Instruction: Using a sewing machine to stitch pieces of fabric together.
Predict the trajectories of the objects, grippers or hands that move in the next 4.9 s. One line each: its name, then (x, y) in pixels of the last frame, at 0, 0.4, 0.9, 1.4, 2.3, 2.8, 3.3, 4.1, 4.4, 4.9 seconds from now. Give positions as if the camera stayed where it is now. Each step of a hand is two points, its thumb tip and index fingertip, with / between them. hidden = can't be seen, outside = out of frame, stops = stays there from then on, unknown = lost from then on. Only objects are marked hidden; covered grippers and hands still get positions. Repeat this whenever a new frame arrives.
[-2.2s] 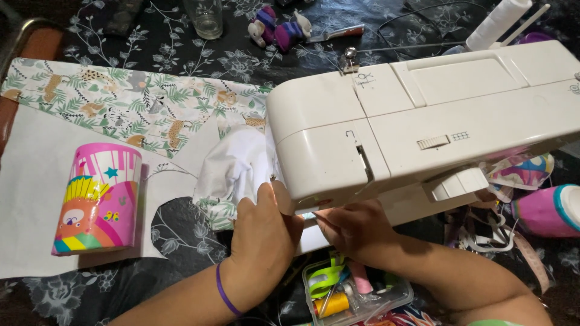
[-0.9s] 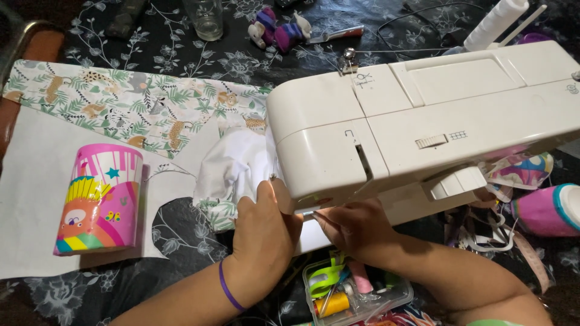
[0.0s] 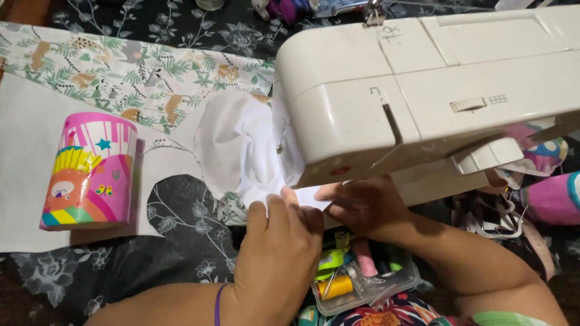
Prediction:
left hand: (300, 218)/(295, 208) (311, 224)/(328, 185) (296, 195)/(298, 193) (306, 195)/(308, 184) (286, 212)/(297, 218) (298, 209)/(310, 208) (298, 207)/(314, 208) (296, 204)/(304, 196) (297, 203)/(299, 204) (293, 198)/(294, 196)
right hand: (330, 205)/(323, 196) (328, 205)/(345, 213) (324, 212)/(323, 205) (331, 209)/(321, 204) (327, 207)/(321, 207) (332, 207)/(318, 207) (330, 219)/(331, 220) (326, 206)/(317, 201) (326, 208)/(320, 201) (322, 206)/(313, 197)

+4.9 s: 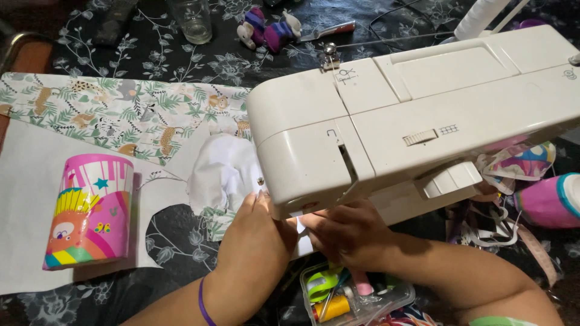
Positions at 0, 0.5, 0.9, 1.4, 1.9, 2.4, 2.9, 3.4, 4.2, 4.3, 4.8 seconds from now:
white and leaf-print fabric piece: (224, 181) (224, 182) (225, 181) (225, 181) (224, 182) (224, 181) (224, 181) (225, 179) (218, 170) stops
left hand: (282, 223)/(283, 220) (278, 223)/(284, 218) (282, 225)/(288, 207) (288, 221)/(299, 214) (284, 224)/(291, 218) (280, 225)/(288, 212) (284, 224)/(288, 216) (288, 222)/(288, 190) (272, 220)/(278, 226) (272, 222)/(278, 232) (263, 217)/(266, 227)
right hand: (309, 229)/(299, 222) (307, 230)/(299, 220) (308, 229)/(303, 219) (309, 228)/(305, 224) (310, 231)/(307, 222) (311, 229)/(309, 222) (320, 230)/(315, 226) (326, 231)/(339, 237) (325, 242)/(329, 235) (316, 236)/(324, 236) (324, 236)/(326, 236)

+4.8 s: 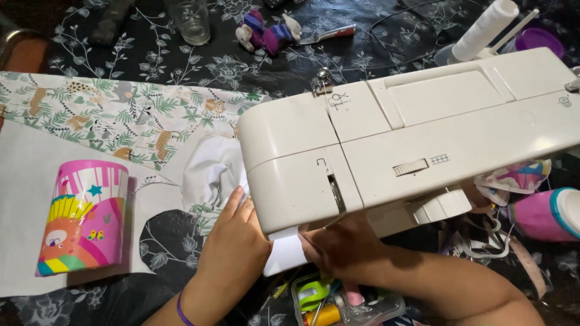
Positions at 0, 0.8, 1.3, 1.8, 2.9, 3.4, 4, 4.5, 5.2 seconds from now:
white and leaf-print fabric piece: (214, 177) (214, 176) (214, 176) (214, 175) (214, 172) (214, 171) (213, 172) (217, 176) (218, 209)
left hand: (256, 229)/(259, 239) (253, 221)/(262, 207) (250, 217)/(259, 207) (250, 216)/(256, 211) (246, 214)/(250, 225) (254, 213)/(254, 212) (254, 205)/(258, 194) (232, 194)/(240, 191) (252, 238)/(276, 229)
right hand: (317, 247)/(319, 246) (303, 244)/(317, 246) (323, 252)/(320, 249) (301, 242)/(320, 250) (322, 251)/(317, 246) (322, 248)/(322, 250) (295, 230)/(297, 218) (410, 236)/(424, 252) (433, 212)/(439, 203)

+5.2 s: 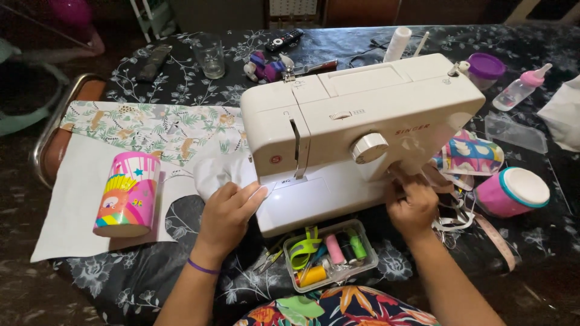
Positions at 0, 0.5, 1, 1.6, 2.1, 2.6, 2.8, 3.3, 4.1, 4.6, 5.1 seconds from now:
white and leaf-print fabric piece: (224, 172) (225, 169) (223, 177) (233, 207) (237, 210) (248, 227) (250, 228) (250, 244) (238, 280) (227, 289) (235, 296)
left hand: (249, 197)/(266, 189) (248, 196)/(265, 188) (251, 200)/(264, 195) (255, 233)/(253, 213) (250, 172)/(254, 168) (260, 183)/(244, 189) (260, 184)/(249, 186) (257, 197)/(255, 208) (243, 232)/(245, 240) (219, 249)/(218, 259) (239, 250)/(242, 243)
right hand: (389, 179)/(390, 170) (389, 179)/(391, 168) (387, 183)/(393, 169) (318, 167)/(322, 171) (333, 157)/(330, 165) (515, 111)/(518, 99) (458, 97)/(457, 75) (451, 74)/(445, 89) (455, 108)/(466, 84) (431, 182)/(431, 178) (323, 276)/(326, 277)

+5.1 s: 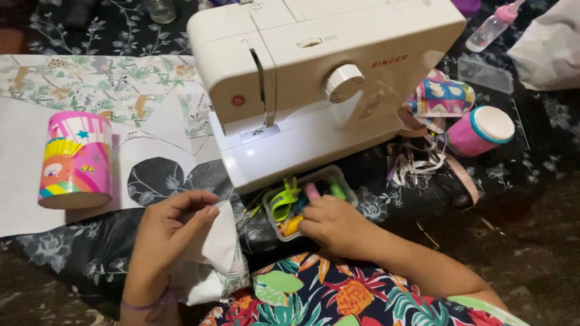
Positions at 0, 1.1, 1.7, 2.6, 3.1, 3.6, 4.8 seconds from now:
white and leaf-print fabric piece: (214, 256) (201, 263) (203, 263) (184, 244) (215, 263) (221, 254) (201, 278)
yellow-green thread snips: (250, 215) (252, 210) (234, 205) hidden hidden hidden (229, 226)
clear plastic box of sewing supplies: (310, 201) (336, 190) stops
left hand: (214, 210)/(216, 203) (202, 223)/(228, 192) (207, 228)/(227, 189) (146, 192)/(136, 172) (164, 291)/(138, 264) (195, 318)/(187, 294) (139, 270)/(153, 290)
right hand: (305, 229)/(308, 229) (254, 216)/(244, 218) (237, 204)/(236, 228) (240, 236)/(228, 208) (248, 230)/(248, 226) (253, 233)/(254, 217) (255, 261)/(241, 192)

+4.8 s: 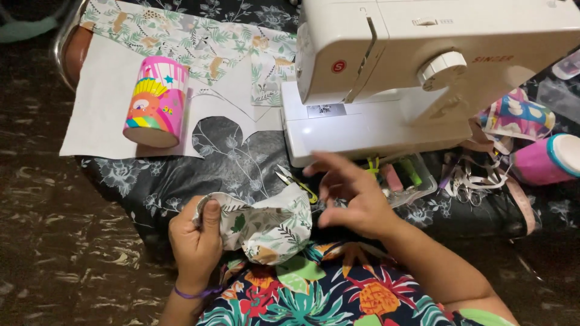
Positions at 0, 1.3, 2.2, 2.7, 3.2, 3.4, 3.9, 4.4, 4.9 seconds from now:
white and leaf-print fabric piece: (261, 226) (293, 217) (277, 226) (276, 225) (279, 231) (279, 230) (274, 221) (275, 231) (276, 250)
yellow-green thread snips: (297, 184) hidden (320, 179) (314, 206) (312, 209) (313, 209) (325, 209) (318, 245) (332, 236)
left hand: (213, 203)/(217, 226) (310, 236)/(314, 232) (279, 194)/(283, 195) (290, 184)/(293, 185) (300, 176)/(308, 187) (301, 173)/(307, 187) (235, 152)/(239, 134) (223, 242)/(229, 249) (254, 230)/(261, 203)
right hand: (316, 222)/(314, 155) (310, 203)/(308, 204) (333, 203)/(333, 184) (320, 211)/(337, 210) (315, 213)/(332, 222) (316, 210)/(335, 222) (319, 226)/(334, 211) (318, 244)/(311, 230) (313, 234)/(308, 210)

